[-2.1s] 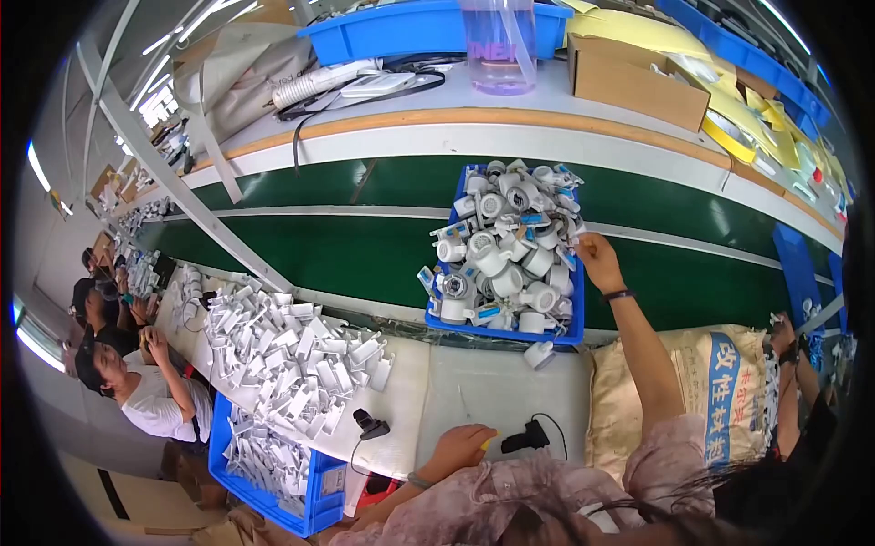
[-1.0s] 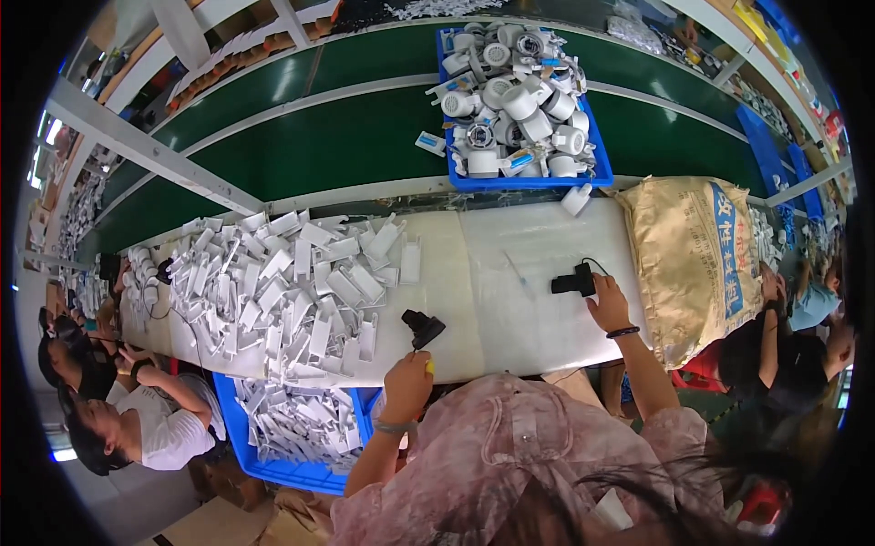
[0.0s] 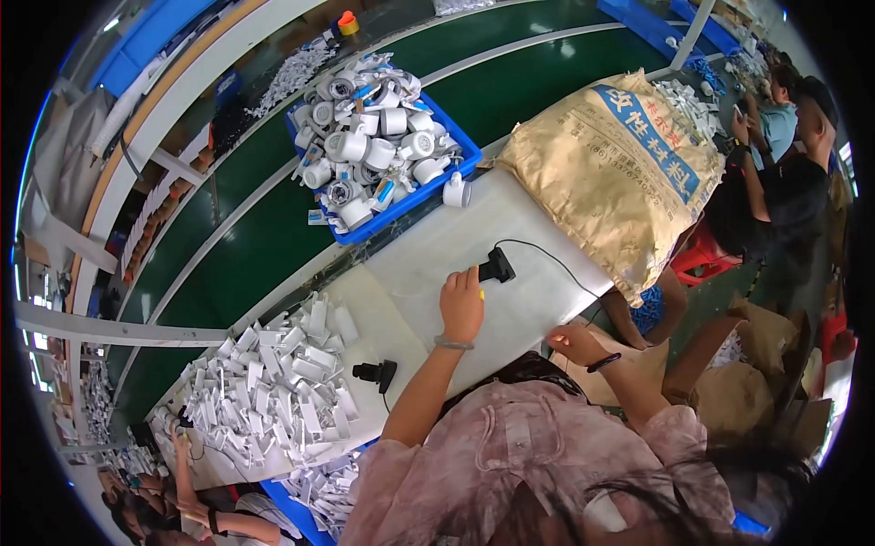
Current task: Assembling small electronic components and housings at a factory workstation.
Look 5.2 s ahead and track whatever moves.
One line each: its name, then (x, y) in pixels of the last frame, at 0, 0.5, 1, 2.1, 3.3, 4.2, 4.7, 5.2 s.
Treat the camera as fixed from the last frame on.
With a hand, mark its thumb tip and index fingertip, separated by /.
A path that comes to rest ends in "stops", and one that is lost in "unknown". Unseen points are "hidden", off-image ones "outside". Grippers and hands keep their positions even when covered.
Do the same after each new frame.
black wrist camera with strap: (496, 268) (498, 274) (520, 275) (535, 272) (542, 257) (572, 212) (547, 258) (539, 274)
left hand: (479, 291)/(477, 270) (503, 294)/(490, 285) (547, 299)/(540, 285) (553, 312)/(547, 296) (535, 262)/(552, 222) (561, 204)/(571, 169) (539, 242)/(543, 246) (536, 262)/(537, 256)
right hand: (552, 343)/(551, 339) (522, 312)/(514, 289) (545, 294)/(527, 283) (569, 292)/(549, 282) (562, 257)/(547, 224) (594, 208)/(584, 166) (551, 281)/(551, 244) (558, 293)/(566, 263)

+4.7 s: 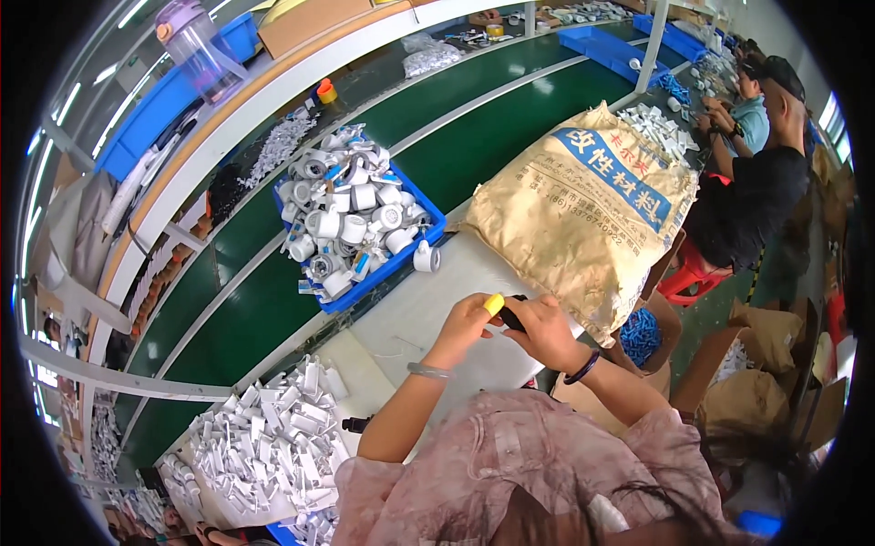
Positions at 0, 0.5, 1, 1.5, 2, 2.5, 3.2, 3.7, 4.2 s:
black wrist camera with strap: (513, 313) (508, 328) (512, 325) (530, 331) (528, 325) (526, 326) (517, 330) (516, 346) (519, 347)
left hand: (494, 301)/(502, 304) (496, 319)/(498, 313) (500, 335)/(500, 315) (521, 367)/(493, 324) (518, 367)/(494, 329) (522, 368)/(486, 331) (509, 373)/(492, 337) (462, 391)/(444, 368) (380, 448)/(361, 441)
right hand: (511, 335)/(504, 303) (519, 346)/(522, 318) (522, 342)/(513, 332) (535, 340)/(518, 318) (503, 337)/(503, 296) (490, 308)/(492, 283) (460, 348)/(465, 338) (460, 314)/(453, 327) (462, 361)/(468, 372)

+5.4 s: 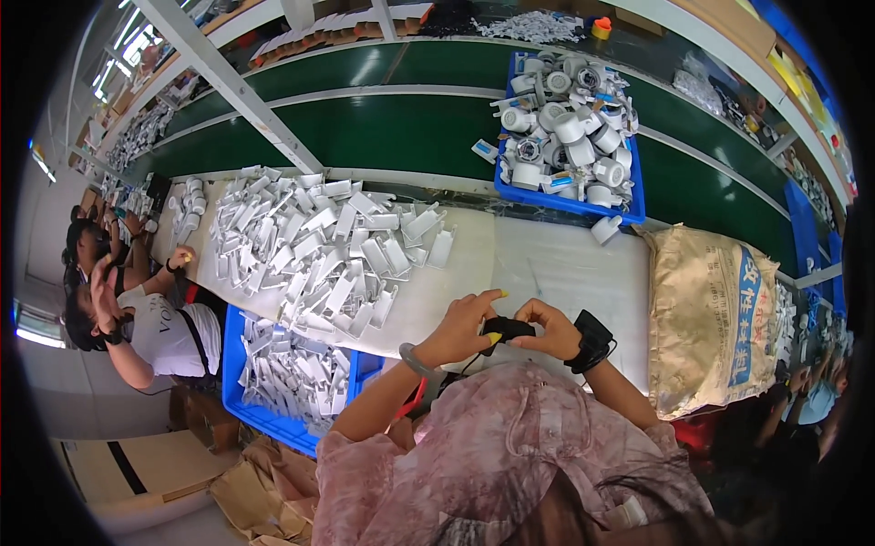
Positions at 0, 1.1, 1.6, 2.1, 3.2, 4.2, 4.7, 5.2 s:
black wrist camera with strap: (591, 337) (620, 364) (622, 362) (622, 358) (633, 371) (645, 342) (634, 348) (637, 346)
black wrist camera with strap: (506, 329) (537, 353) (556, 338) (560, 337) (561, 354) (561, 343) (567, 342) (553, 337)
left hand: (492, 337)/(502, 296) (542, 366)/(544, 328) (551, 357)/(537, 341) (541, 336)/(537, 329) (503, 310)/(507, 332) (515, 319)/(514, 317) (560, 339)/(554, 327) (544, 351)/(555, 313)
right hand: (517, 342)/(516, 326) (551, 361)/(547, 331) (548, 347)/(554, 326) (546, 346)/(554, 326) (580, 353)/(569, 329) (571, 342)/(559, 292) (578, 313)/(555, 291) (570, 339)/(552, 303)

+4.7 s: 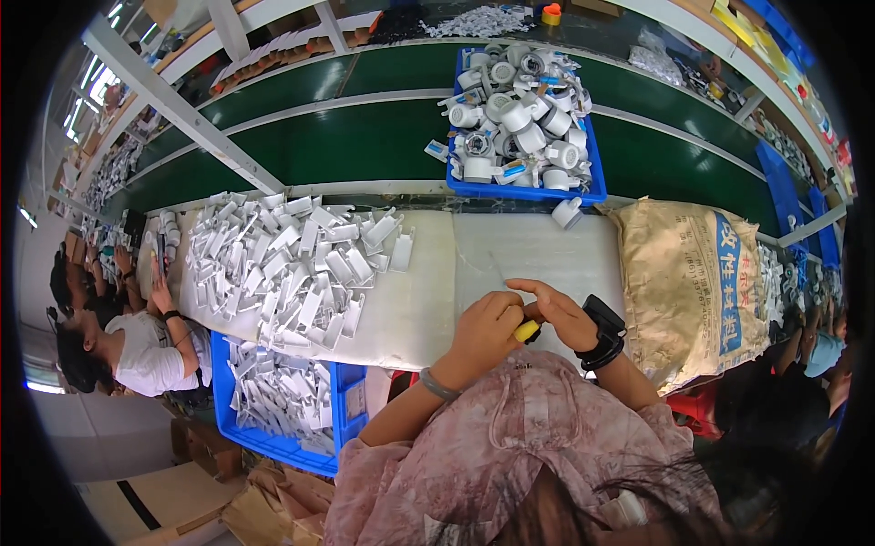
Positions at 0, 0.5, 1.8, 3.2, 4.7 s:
black wrist camera with strap: (603, 329) (607, 327) (579, 304) (541, 325) (541, 331)
black wrist camera with strap: (530, 330) (516, 328) (505, 300) (441, 328) (445, 297)
left hand: (526, 329)/(517, 317) (510, 342)/(516, 303) (497, 316)/(508, 311) (434, 329)/(443, 325) (447, 307)/(455, 274)
right hand: (538, 300)/(513, 281) (534, 327)/(513, 293) (509, 299)/(501, 270) (460, 342)/(439, 312) (460, 322)/(469, 325)

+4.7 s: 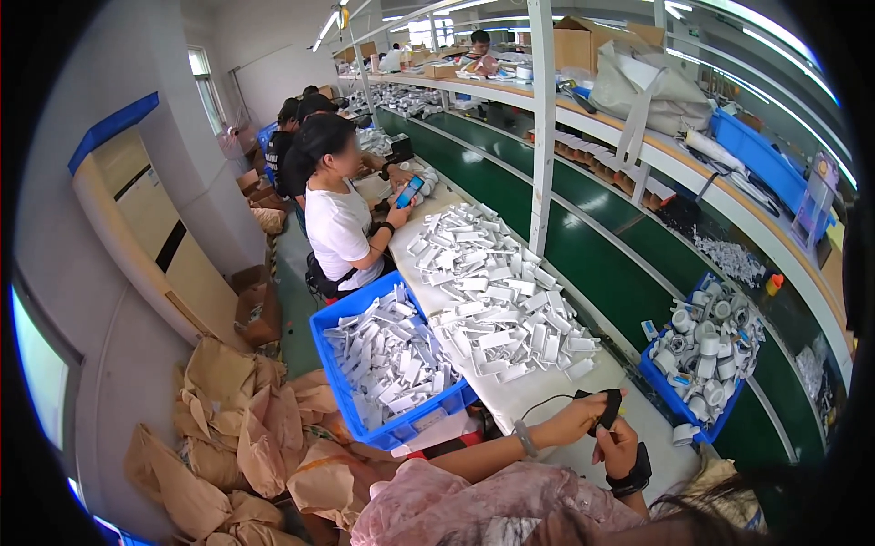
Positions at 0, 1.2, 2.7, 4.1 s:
black wrist camera with strap: (634, 471) (627, 453) (634, 426) (638, 494)
black wrist camera with strap: (606, 408) (571, 403) (566, 365) (533, 414)
left hand: (597, 416)/(622, 401) (574, 416)/(584, 390) (605, 361)/(613, 327) (598, 410)/(606, 425)
right hand: (603, 427)/(600, 436) (573, 410)/(591, 398) (571, 388)/(581, 388) (586, 469)/(585, 469)

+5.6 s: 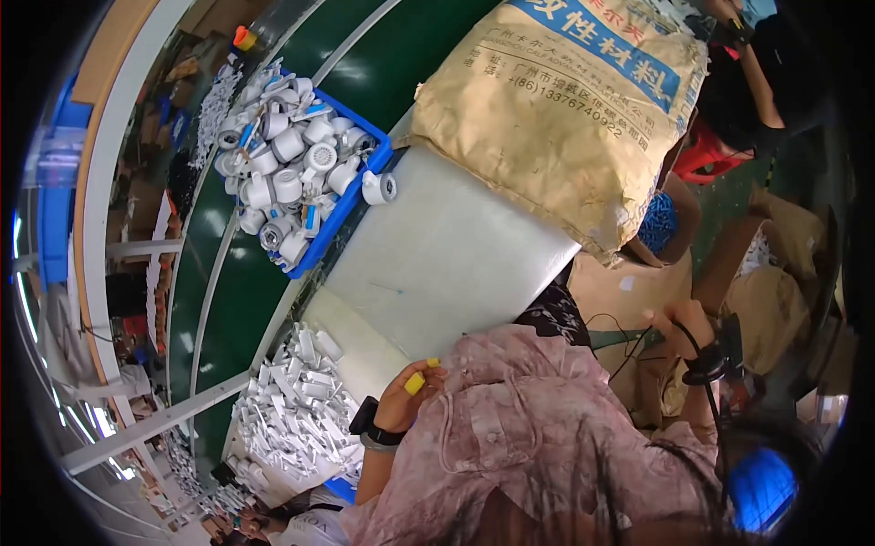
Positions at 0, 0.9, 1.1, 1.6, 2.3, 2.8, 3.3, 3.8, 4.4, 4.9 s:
black wrist camera with strap: (719, 351) (644, 318) (633, 316) (618, 322) (682, 372) (619, 326) (586, 328) (561, 300) (526, 261) (524, 234)
black wrist camera with strap: (370, 422) (513, 323) (519, 333) (513, 331) (531, 335) (524, 310) (491, 313) (464, 285) (444, 315) (449, 335)
left hand: (417, 378)/(431, 361) (607, 346)/(619, 328) (607, 334)/(612, 309) (593, 338)/(598, 320) (619, 375)/(636, 339) (610, 333)/(622, 307) (574, 321)/(586, 306) (555, 292)/(564, 281) (523, 264)/(526, 234) (515, 275)/(507, 236)
right hand: (649, 323)/(671, 328) (598, 257)/(598, 271) (607, 244)/(604, 257) (571, 279)/(563, 273) (625, 384)/(616, 348) (679, 428)/(664, 409) (666, 378)/(658, 409) (829, 296)/(812, 306) (540, 286)/(532, 273) (526, 237)/(510, 224)

